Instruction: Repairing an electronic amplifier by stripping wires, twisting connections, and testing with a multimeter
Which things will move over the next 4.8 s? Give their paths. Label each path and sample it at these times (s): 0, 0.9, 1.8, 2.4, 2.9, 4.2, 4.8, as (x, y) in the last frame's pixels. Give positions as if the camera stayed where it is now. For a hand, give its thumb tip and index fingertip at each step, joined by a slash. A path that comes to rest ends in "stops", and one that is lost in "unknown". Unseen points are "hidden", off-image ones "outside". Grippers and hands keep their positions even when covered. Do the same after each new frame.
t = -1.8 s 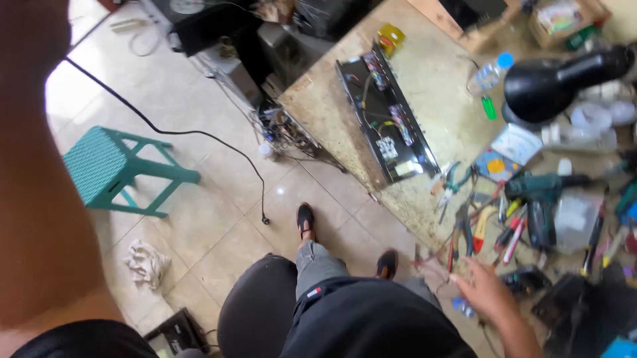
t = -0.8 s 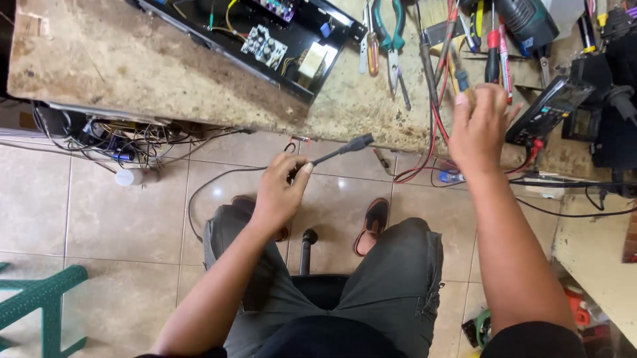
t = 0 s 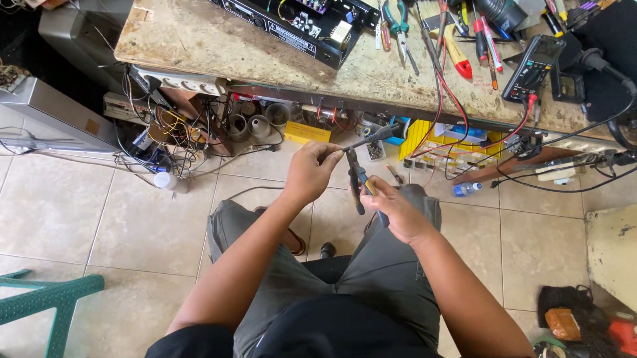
black power cord: (323, 155) (363, 84) (366, 88) (366, 89) (361, 94) (319, 175) (331, 188)
black cord connector end: hidden hidden hidden hidden (431, 61) hidden (463, 159)
blue-handled cutting pliers: (362, 183) (392, 91) (393, 99) (385, 98) (399, 116) (411, 83) (411, 83)
left hand: (339, 154)/(341, 148) (376, 80)/(375, 80) (376, 86)/(375, 85) (372, 87)/(372, 88) (375, 86)/(371, 86) (280, 123)/(281, 123) (293, 129)/(299, 132)
right hand: (360, 200)/(362, 193) (390, 111)/(393, 121) (378, 122)/(388, 128) (380, 113)/(387, 128) (394, 126)/(392, 130) (447, 73)/(450, 63) (447, 169)/(451, 161)

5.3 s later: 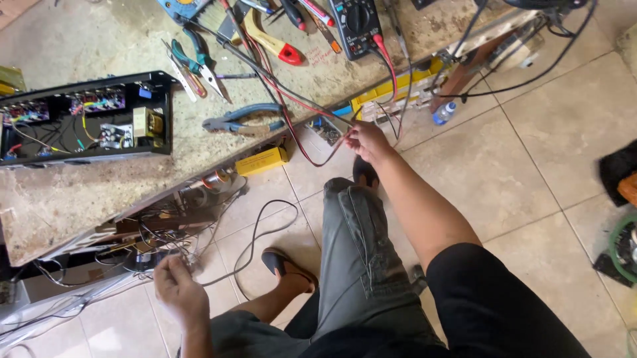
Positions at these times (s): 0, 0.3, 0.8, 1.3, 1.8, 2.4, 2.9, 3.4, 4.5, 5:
black power cord: (251, 254) (241, 232) (232, 207) (225, 229) (196, 266) (173, 194) (176, 179) (212, 184) (152, 151) (152, 150)
blue-handled cutting pliers: (244, 120) (244, 120) (244, 120) (244, 120) (244, 120) (229, 115) (257, 105) (236, 116) stops
blue and white analog multimeter: (185, 8) (185, 8) (185, 8) (185, 8) (185, 8) (185, 8) (185, 8) (185, 8) (185, 8) outside
left hand: (172, 260)/(181, 259) (181, 245)/(184, 243) (176, 215)/(181, 213) (194, 215)/(201, 205) (174, 234)/(188, 230) (153, 184)/(146, 177) (157, 172)/(154, 168) (173, 161)/(170, 157) (154, 147)/(162, 141) (156, 148)/(159, 142)
right hand: (351, 132)/(345, 123) (359, 79)/(361, 77) (376, 114)/(375, 115) (361, 149)/(363, 144) (286, 197)/(283, 191) (233, 120)/(226, 114) (195, 123)/(188, 112) (304, 74)/(300, 53) outside outside

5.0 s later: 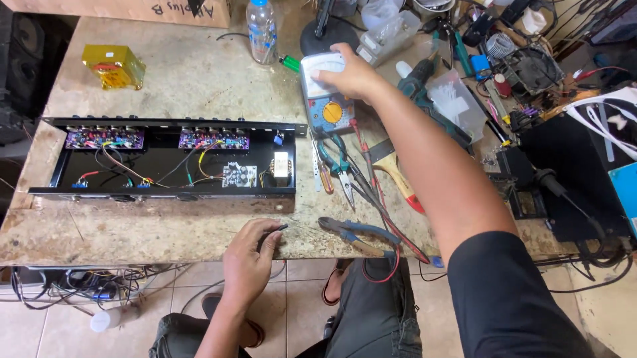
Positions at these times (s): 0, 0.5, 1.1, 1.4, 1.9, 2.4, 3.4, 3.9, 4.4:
teal cordless drill: (426, 97) (410, 104) (480, 66) (462, 91) (450, 96) (458, 96) (448, 88) (454, 100) (454, 100)
green utility knife: hidden hidden (408, 105) (408, 105) (408, 105) (408, 105) (408, 105) (399, 98) (402, 85)
right hand: (316, 75)/(333, 49) (409, 128)/(419, 75) (482, 84)/(498, 37) (470, 111)/(478, 74) (459, 107)/(461, 71) (372, 118)/(368, 101) (427, 101)/(447, 57) (412, 105)/(402, 93) (407, 90)/(403, 74)

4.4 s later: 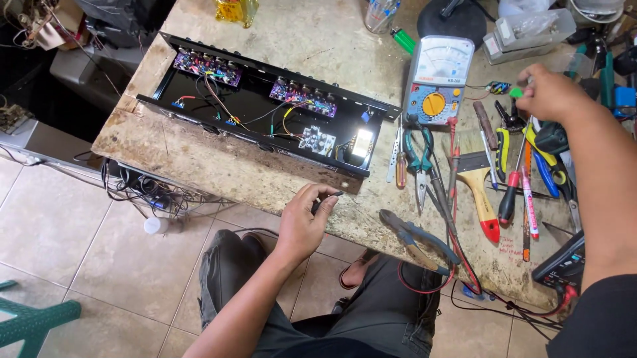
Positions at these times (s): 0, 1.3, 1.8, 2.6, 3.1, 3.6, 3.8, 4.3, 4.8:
black power cord: (322, 199) (333, 188) (301, 245) (310, 248) (321, 269) (337, 275) (337, 293) (319, 311) (282, 314)
green utility knife: (518, 92) (553, 127) (389, 221) (375, 244) (387, 212) (399, 217) stops
left hand: (334, 199)/(335, 194) (349, 185)/(343, 180) (300, 214)/(302, 205) (331, 242)/(329, 235) (326, 258)/(333, 244) (331, 260)/(327, 257) (340, 284)/(338, 275) (316, 315)/(320, 306) (281, 337)/(293, 336)
right hand: (522, 100)/(523, 81) (552, 123)/(573, 104) (402, 228)/(398, 225) (379, 254)/(374, 240) (387, 222)/(387, 211) (344, 297)/(346, 267) (345, 290)/(340, 288) (317, 315)/(313, 312) (289, 344)/(285, 333)

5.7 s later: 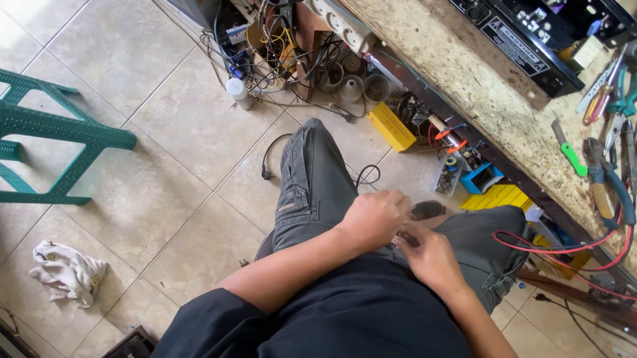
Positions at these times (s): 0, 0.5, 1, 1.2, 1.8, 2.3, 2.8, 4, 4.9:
black power cord: (366, 179) (388, 224) (410, 233) (413, 233) (420, 233) (417, 231) (421, 230) (345, 148) (327, 151)
left hand: (398, 214)/(403, 209) (391, 219)/(398, 215) (412, 219)/(418, 217) (417, 217)/(425, 215) (436, 214)/(442, 210) (430, 208)/(433, 204) (436, 207)/(439, 204) (378, 179)/(382, 182) (349, 196)/(356, 199)
right hand: (391, 237)/(396, 231) (389, 253)/(393, 238) (406, 264)/(408, 249) (410, 267)/(412, 254) (410, 264)/(411, 251) (411, 263)/(411, 251) (414, 264)/(414, 251) (412, 189)/(415, 182) (394, 141)/(403, 129)

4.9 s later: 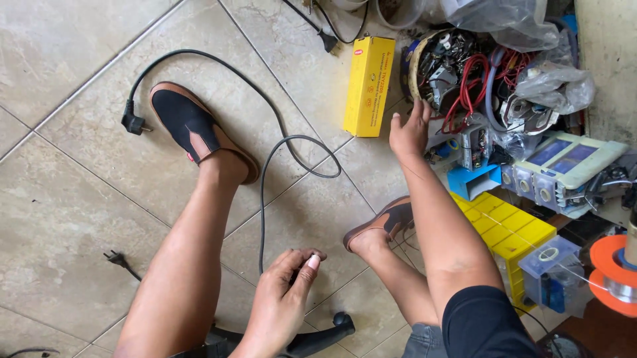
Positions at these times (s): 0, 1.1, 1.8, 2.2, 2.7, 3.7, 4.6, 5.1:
black power cord: (285, 139) (294, 138) (285, 142) (286, 140) (289, 142) (312, 149) (267, 139) (269, 141)
round bowl of metal scraps: (448, 72) (405, 98) stops
oval speaker with red wire: (468, 92) (468, 92) (511, 107) (471, 103) (409, 90) stops
small coil of red wire: hidden hidden hidden hidden hidden (436, 124) (452, 119) (401, 101)
clear plastic box of screws: (443, 151) (443, 151) (443, 151) (443, 151) (443, 151) (399, 180) (375, 179) (375, 179)
left hand: (314, 260)/(325, 260) (331, 259)/(340, 261) (334, 262)/(339, 264) (336, 259)/(341, 261) (338, 260)/(342, 261) (366, 266)/(367, 265) (300, 254)/(311, 256) (302, 256)/(312, 257)
right hand: (397, 114)/(416, 97) (385, 150)/(414, 117) (500, 121)/(534, 90) (483, 120)/(486, 87) (407, 109)/(452, 80) (418, 163)/(419, 158) (457, 124)/(461, 117) (400, 143)/(412, 137)

